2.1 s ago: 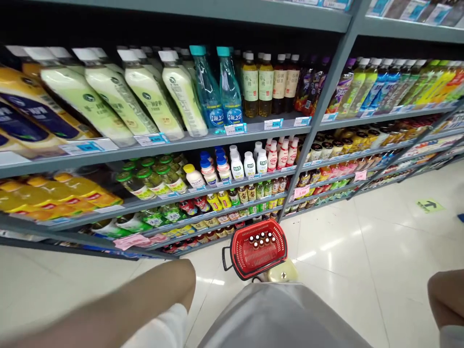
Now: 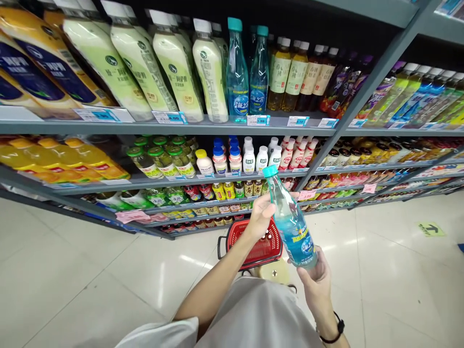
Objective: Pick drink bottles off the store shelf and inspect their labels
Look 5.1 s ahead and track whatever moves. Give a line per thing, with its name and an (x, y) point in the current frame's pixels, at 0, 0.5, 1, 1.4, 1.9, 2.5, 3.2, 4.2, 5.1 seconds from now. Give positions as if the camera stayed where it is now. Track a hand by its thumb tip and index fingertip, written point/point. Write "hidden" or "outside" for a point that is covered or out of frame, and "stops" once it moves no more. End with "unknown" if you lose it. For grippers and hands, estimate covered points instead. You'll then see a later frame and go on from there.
blue drink bottle with teal cap: (291, 220) (295, 224) (294, 227) (294, 226) (293, 226) (293, 223) (295, 217) (293, 221) (313, 206)
right hand: (296, 266)/(303, 249) (296, 267)/(322, 251) (293, 280)/(308, 264) (292, 283)/(308, 267) (290, 283)/(308, 267) (300, 283)/(307, 252) (300, 267)/(317, 246) (296, 270)/(304, 269) (307, 266)/(322, 267)

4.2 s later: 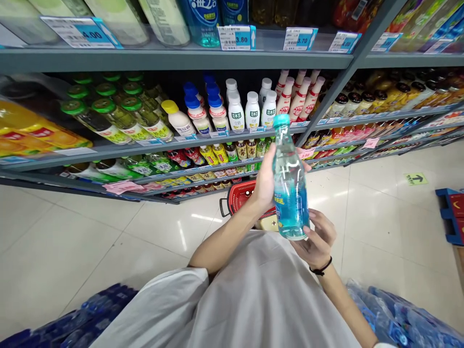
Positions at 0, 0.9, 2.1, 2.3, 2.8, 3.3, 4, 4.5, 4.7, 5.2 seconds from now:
blue drink bottle with teal cap: (290, 182) (316, 164) (323, 175) (322, 177) (344, 178) (383, 175) (451, 188) outside outside outside
left hand: (274, 139)/(303, 149) (310, 110)/(345, 117) (320, 124)/(351, 137) (320, 127)/(352, 140) (343, 129)/(374, 146) (380, 129)/(412, 145) outside outside outside outside
right hand: (293, 229)/(302, 229) (306, 227)/(326, 232) (315, 235)/(323, 243) (315, 234)/(318, 243) (331, 234)/(343, 244) (364, 231)/(385, 241) (418, 245)/(440, 259) (451, 247)/outside (461, 250)/outside (458, 250)/outside

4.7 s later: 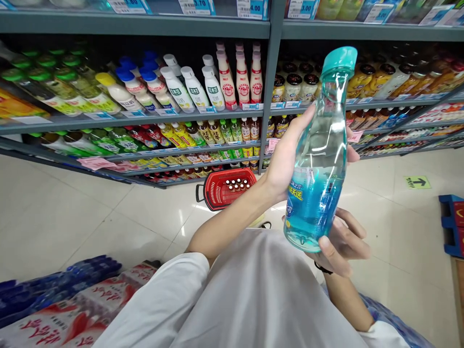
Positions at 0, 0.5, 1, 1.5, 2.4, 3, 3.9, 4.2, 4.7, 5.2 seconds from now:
blue drink bottle with teal cap: (319, 159) (330, 158) (335, 156) (339, 162) (328, 170) (312, 177) (302, 168) (302, 168) (302, 167) (283, 168)
left hand: (317, 101)/(353, 140) (326, 105)/(365, 143) (333, 106)/(370, 141) (341, 105)/(376, 142) (318, 104)/(318, 118) (295, 118)/(287, 131) (292, 114)/(300, 119) (294, 114)/(300, 119) (293, 116)/(298, 121) (265, 118)/(271, 125)
right hand: (315, 228)/(316, 243) (322, 231)/(326, 245) (320, 225)/(333, 239) (325, 226)/(333, 235) (355, 212)/(322, 201) (343, 202)/(303, 219) (322, 216)/(300, 213) (322, 216)/(300, 212) (321, 212)/(299, 211) (315, 206)/(287, 212)

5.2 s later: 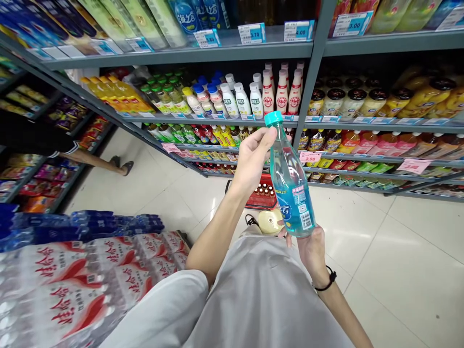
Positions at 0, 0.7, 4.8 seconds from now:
blue drink bottle with teal cap: (290, 179) (280, 180) (210, 171)
blue drink bottle with teal cap: (184, 15) (184, 15) (146, 93)
left hand: (275, 127)/(285, 135) (261, 144)/(266, 137) (195, 98)/(207, 100)
right hand: (317, 229)/(289, 227) (306, 212)/(288, 210) (223, 168)/(219, 175)

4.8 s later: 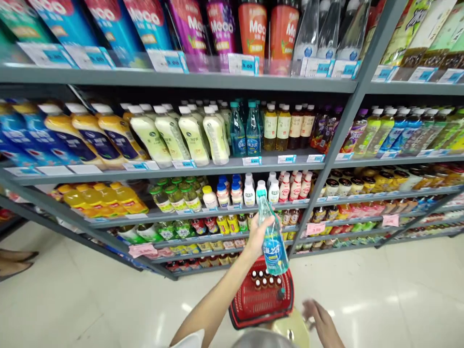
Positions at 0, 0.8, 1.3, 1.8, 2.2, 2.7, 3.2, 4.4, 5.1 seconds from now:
blue drink bottle with teal cap: (271, 235) (286, 264) (285, 261) (284, 261) (288, 261) (287, 261) (286, 264) (278, 264) (287, 265)
left hand: (274, 216)/(272, 210) (287, 249)/(289, 238) (269, 230)/(280, 228) (267, 229)/(279, 229) (272, 228)/(283, 230) (273, 229)/(283, 233) (273, 232)/(283, 237) (270, 235)/(276, 239) (277, 244)/(283, 231)
right hand: (304, 284)/(288, 293) (309, 290)/(287, 292) (301, 305)/(308, 276) (298, 306)/(310, 277) (300, 307)/(311, 279) (299, 310)/(310, 281) (297, 313)/(310, 287) (284, 314)/(297, 293) (312, 297)/(293, 298)

